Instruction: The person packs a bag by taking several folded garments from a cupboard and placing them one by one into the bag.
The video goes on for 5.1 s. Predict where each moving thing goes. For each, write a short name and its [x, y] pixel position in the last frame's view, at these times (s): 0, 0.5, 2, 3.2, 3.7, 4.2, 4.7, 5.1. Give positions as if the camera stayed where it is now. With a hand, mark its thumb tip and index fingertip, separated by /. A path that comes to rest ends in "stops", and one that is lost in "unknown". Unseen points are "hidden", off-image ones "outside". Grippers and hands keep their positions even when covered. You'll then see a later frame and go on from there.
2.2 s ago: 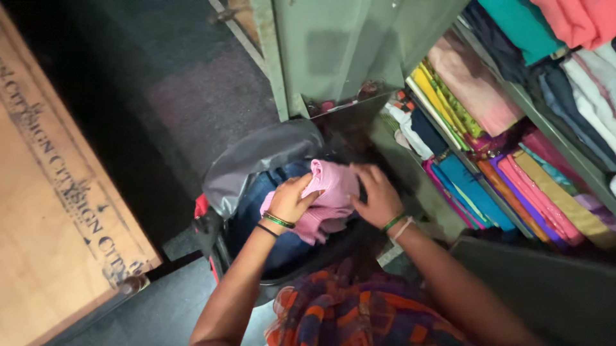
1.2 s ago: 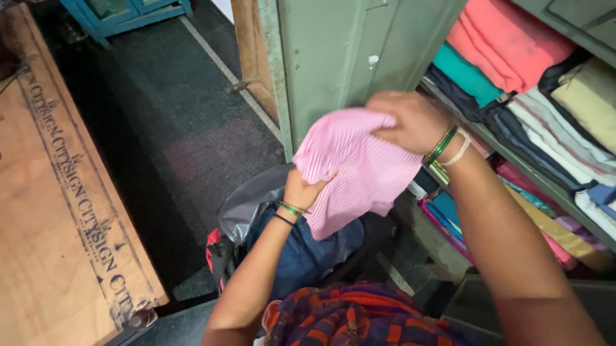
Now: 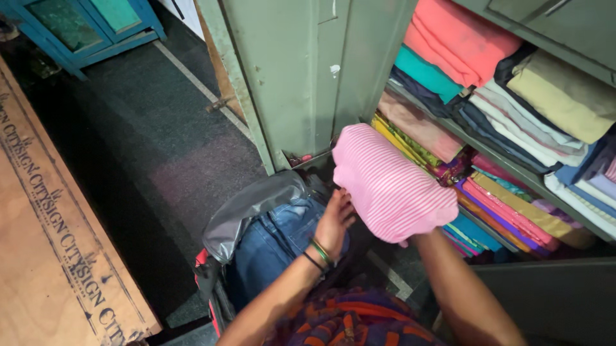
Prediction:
pink striped shirt: [392, 185] [357, 194] [400, 160] [543, 182] outside outside outside outside
left hand: [335, 191]/[348, 187] [325, 188]/[342, 176] [337, 151]/[373, 143] [492, 179]/[507, 137] [574, 188]/[596, 146] outside [615, 171]/outside outside
right hand: [391, 177]/[386, 167] [358, 191]/[353, 179] [429, 181]/[413, 170] [559, 221]/[566, 189] outside outside outside outside

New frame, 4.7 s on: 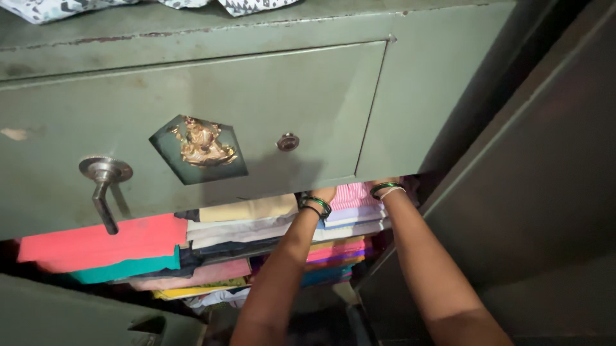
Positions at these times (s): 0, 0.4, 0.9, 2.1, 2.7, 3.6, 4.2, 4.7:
left hand: [334, 175]/[333, 168] [338, 176]/[333, 170] [347, 172]/[341, 160] [347, 194]/[340, 177] [327, 230]/[319, 201] outside outside outside
right hand: [364, 154]/[370, 145] [358, 154]/[364, 144] [353, 170]/[358, 162] [348, 179]/[354, 171] [331, 212]/[336, 185] [203, 342]/[195, 307] outside outside

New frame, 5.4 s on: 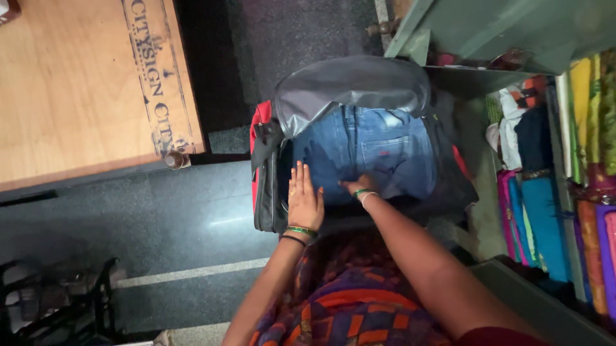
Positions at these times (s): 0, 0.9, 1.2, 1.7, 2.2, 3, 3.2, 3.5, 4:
dark blue folded jeans: [321, 156] [321, 157] [328, 160] [341, 165] [346, 176] [393, 181] [410, 183] [450, 179] [514, 218]
left hand: [320, 190]/[303, 166] [304, 192]/[286, 173] [296, 194]/[293, 193] [286, 196]/[286, 203] [280, 180]/[304, 175] [328, 135]/[348, 138] [358, 143]/[373, 141] [390, 134]/[408, 135] [467, 157]/[476, 170]
right hand: [339, 183]/[359, 180] [327, 175]/[329, 176] [339, 165]/[339, 166] [374, 168]/[364, 164] [408, 182]/[388, 158] [451, 216]/[434, 173] [471, 221]/[453, 175] [533, 203]/[507, 171] [577, 225]/[535, 188]

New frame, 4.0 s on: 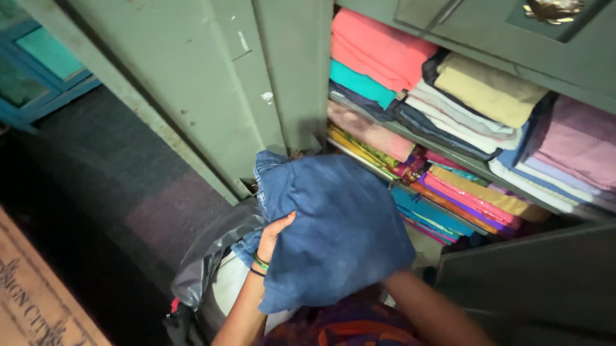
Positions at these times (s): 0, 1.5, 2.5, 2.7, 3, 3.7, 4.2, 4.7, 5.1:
dark blue folded jeans: [332, 229] [545, 222] [584, 181] [584, 175] [606, 164] [590, 180] [605, 179] [613, 165] [583, 175]
left hand: [291, 217]/[307, 217] [469, 180]/[484, 187] [537, 126]/[547, 129] [548, 114]/[554, 113] [572, 106]/[576, 101] [606, 111]/[606, 100] [603, 122]/[601, 108] [598, 170]/[614, 146] [588, 179]/[587, 161]
right hand: [361, 206]/[336, 203] outside/[590, 205] outside outside outside outside outside outside [597, 153]/[609, 148]

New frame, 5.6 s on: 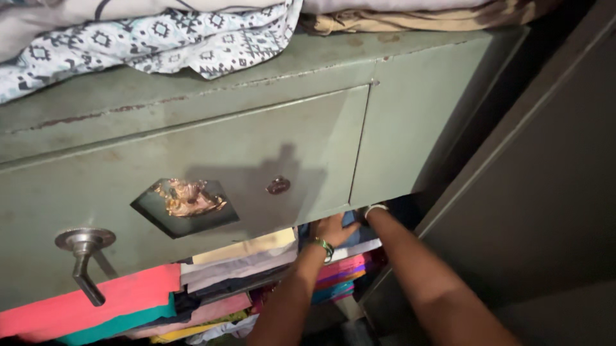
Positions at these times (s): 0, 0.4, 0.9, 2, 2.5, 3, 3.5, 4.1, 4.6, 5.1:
dark blue folded jeans: [356, 225] [359, 240] [388, 303] stops
left hand: [358, 226]/[345, 200] [359, 232]/[340, 203] [338, 260]/[327, 232] outside outside outside outside outside outside outside
right hand: [346, 188]/[349, 175] [343, 189]/[345, 173] [339, 211]/[342, 203] outside outside outside outside outside outside outside

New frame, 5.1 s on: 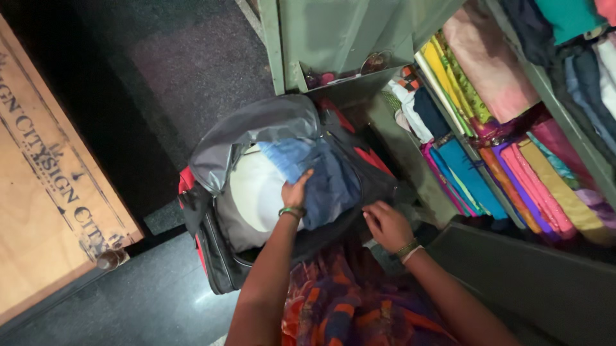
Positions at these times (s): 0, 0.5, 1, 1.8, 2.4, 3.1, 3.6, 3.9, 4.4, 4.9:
light blue jeans with embroidered pocket: [313, 178] [297, 198] [304, 214] [356, 216] [423, 193] [544, 243] outside outside outside outside
left hand: [310, 173]/[302, 173] [296, 200]/[291, 188] [311, 211]/[301, 186] [338, 226]/[340, 182] [364, 160]/[383, 164] [477, 170]/[498, 178] [579, 176]/[597, 190] outside outside outside
right hand: [366, 214]/[364, 210] [365, 214]/[364, 211] [363, 204]/[361, 203] [407, 194]/[386, 184] [476, 203]/[458, 194] outside/[582, 250] outside outside outside outside

